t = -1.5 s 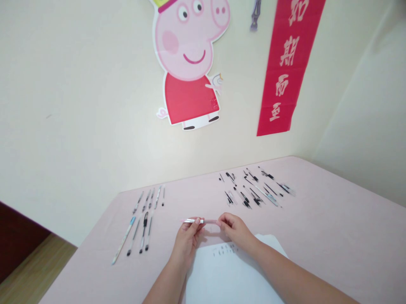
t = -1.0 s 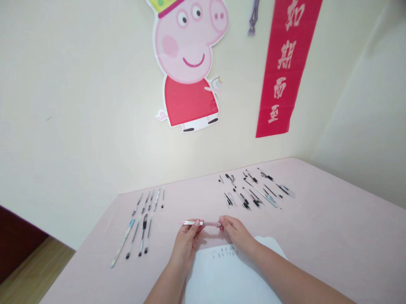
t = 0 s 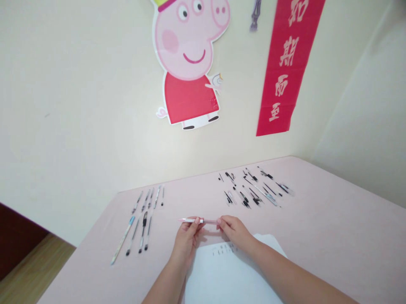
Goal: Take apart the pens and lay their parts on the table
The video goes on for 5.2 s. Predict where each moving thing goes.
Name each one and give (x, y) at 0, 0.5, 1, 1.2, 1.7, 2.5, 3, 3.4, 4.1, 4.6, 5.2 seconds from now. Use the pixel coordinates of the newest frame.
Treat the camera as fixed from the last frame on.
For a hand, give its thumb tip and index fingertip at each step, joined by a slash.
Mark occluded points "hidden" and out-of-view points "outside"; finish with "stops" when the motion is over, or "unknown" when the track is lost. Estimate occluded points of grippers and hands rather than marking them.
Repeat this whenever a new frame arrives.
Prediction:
pink pen barrel: (212, 221) (212, 220) (214, 218) (216, 217) (221, 211) (220, 221) (215, 223) (213, 228) stops
short black ink refill: hidden hidden (204, 219) (204, 218) (203, 215) (203, 215) (203, 215) (204, 215) (212, 221) (217, 226) (223, 216)
left hand: (199, 219)/(198, 218) (198, 218)/(196, 218) (196, 218)/(195, 217) (195, 218)/(193, 217) (190, 218)/(190, 216) (190, 218)/(189, 216) (190, 218)/(190, 216) (190, 218)/(190, 216) (199, 221)/(199, 219) (201, 222)/(202, 221) (199, 220)/(198, 219)
right hand: (218, 219)/(220, 232) (218, 223)/(217, 221) (219, 220)/(218, 219) (220, 219)/(219, 218) (225, 213)/(225, 212) (223, 221)/(222, 222) (218, 225)/(217, 223) (220, 230)/(218, 230) (214, 226)/(209, 219) (219, 219)/(214, 217) (219, 219)/(215, 218)

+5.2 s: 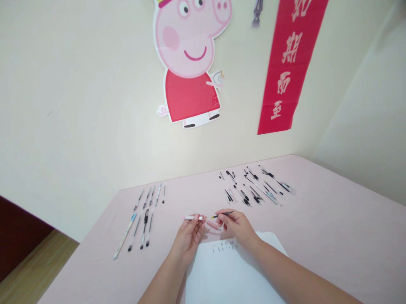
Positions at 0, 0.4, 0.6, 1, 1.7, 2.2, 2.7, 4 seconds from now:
white pen front section: (194, 218) (195, 220) (197, 219) (199, 220) (204, 225) (205, 224) (206, 224) (208, 203)
short black ink refill: (223, 214) (226, 211) (225, 208) (220, 207) (213, 218) (210, 221) (211, 222) hidden
left hand: (199, 217)/(198, 216) (204, 219)/(201, 219) (207, 223)/(201, 219) (209, 225)/(201, 216) (209, 230)/(202, 214) (209, 228)/(202, 212) (202, 225)/(203, 219) (202, 220)/(201, 217)
right hand: (219, 216)/(215, 216) (223, 208)/(222, 219) (225, 208)/(220, 214) (219, 218)/(215, 210) (220, 224)/(215, 222) (216, 225)/(214, 226) (214, 232)/(211, 224) (212, 212)/(209, 211)

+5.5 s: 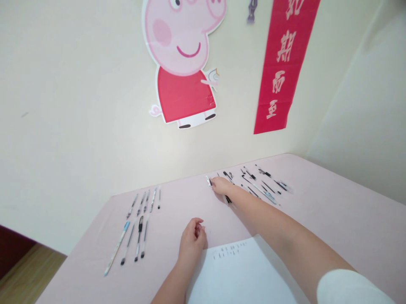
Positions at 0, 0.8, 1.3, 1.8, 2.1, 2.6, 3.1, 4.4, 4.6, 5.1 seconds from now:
left hand: (202, 228)/(203, 223) (202, 228)/(203, 223) (202, 228)/(203, 222) (202, 229)/(203, 226) (203, 231)/(204, 231) (205, 233)/(207, 237) (205, 237)/(209, 240) (165, 208)/(167, 204) (162, 210)/(164, 209) (165, 206)/(167, 205)
right hand: (212, 187)/(211, 185) (210, 187)/(211, 183) (209, 188)/(209, 184) (207, 209)/(207, 209) (222, 242)/(220, 244) (220, 245)/(220, 248) stops

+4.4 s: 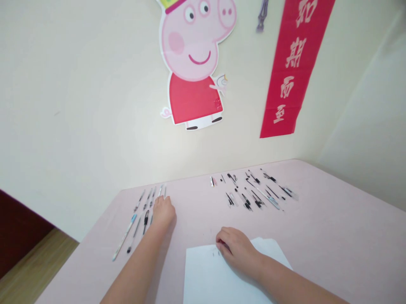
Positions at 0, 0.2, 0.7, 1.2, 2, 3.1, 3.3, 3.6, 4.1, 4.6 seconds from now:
clear pen barrel: (165, 193) (165, 194) (169, 193) (193, 198) (224, 232) (215, 239) (217, 237) (215, 238) (211, 236) (207, 233)
clear pen cap: hidden hidden hidden (195, 185) (231, 216) (224, 229) (223, 230) (221, 234) (224, 229) (226, 225)
left hand: (170, 204)/(171, 201) (167, 205)/(168, 205) (169, 202)/(171, 202) (189, 208)/(188, 205) (223, 243)/(223, 238) (218, 238)/(219, 240) (217, 238)/(221, 240) (217, 240)/(220, 245) (215, 239)/(219, 242) (211, 236)/(215, 234)
right hand: (221, 244)/(218, 247) (221, 244)/(218, 246) (221, 244)/(219, 247) (221, 242)/(218, 244) (227, 220)/(225, 224) (221, 233)/(221, 237) (222, 231)/(224, 240) (220, 234)/(224, 246) (220, 234)/(224, 245) (226, 227)/(224, 226)

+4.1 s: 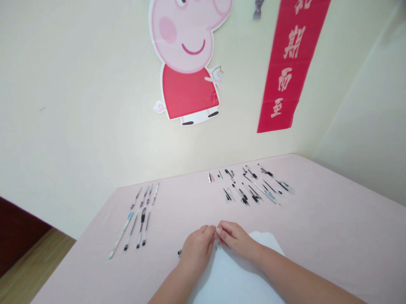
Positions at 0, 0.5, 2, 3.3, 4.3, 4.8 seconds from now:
clear pen barrel: (208, 232) (204, 229) (203, 223) stops
left hand: (212, 235)/(216, 237) (208, 232)/(212, 229) (202, 219)/(202, 219) (207, 224)/(209, 222) stops
right hand: (216, 229)/(221, 240) (223, 222)/(221, 221) (222, 227)/(216, 227) (221, 226)/(223, 238) (222, 224)/(222, 235) (220, 225)/(223, 233)

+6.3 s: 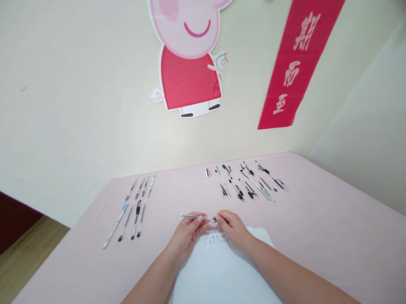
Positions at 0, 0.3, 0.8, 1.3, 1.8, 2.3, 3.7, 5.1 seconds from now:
clear pen barrel: (197, 217) (196, 217) (196, 217) (195, 216) (195, 217) (195, 216) (193, 215) (172, 204)
left hand: (204, 218)/(203, 216) (203, 217)/(202, 215) (203, 217)/(203, 215) (203, 216)/(203, 215) (203, 216)/(203, 215) (203, 216)/(203, 215) (201, 214)/(200, 213) (178, 202)/(179, 203)
right hand: (216, 217)/(218, 226) (216, 220)/(215, 221) (216, 218)/(216, 224) (216, 217)/(213, 219) (216, 219)/(214, 222) (217, 218)/(215, 225) (220, 218)/(218, 217) (219, 219)/(216, 222)

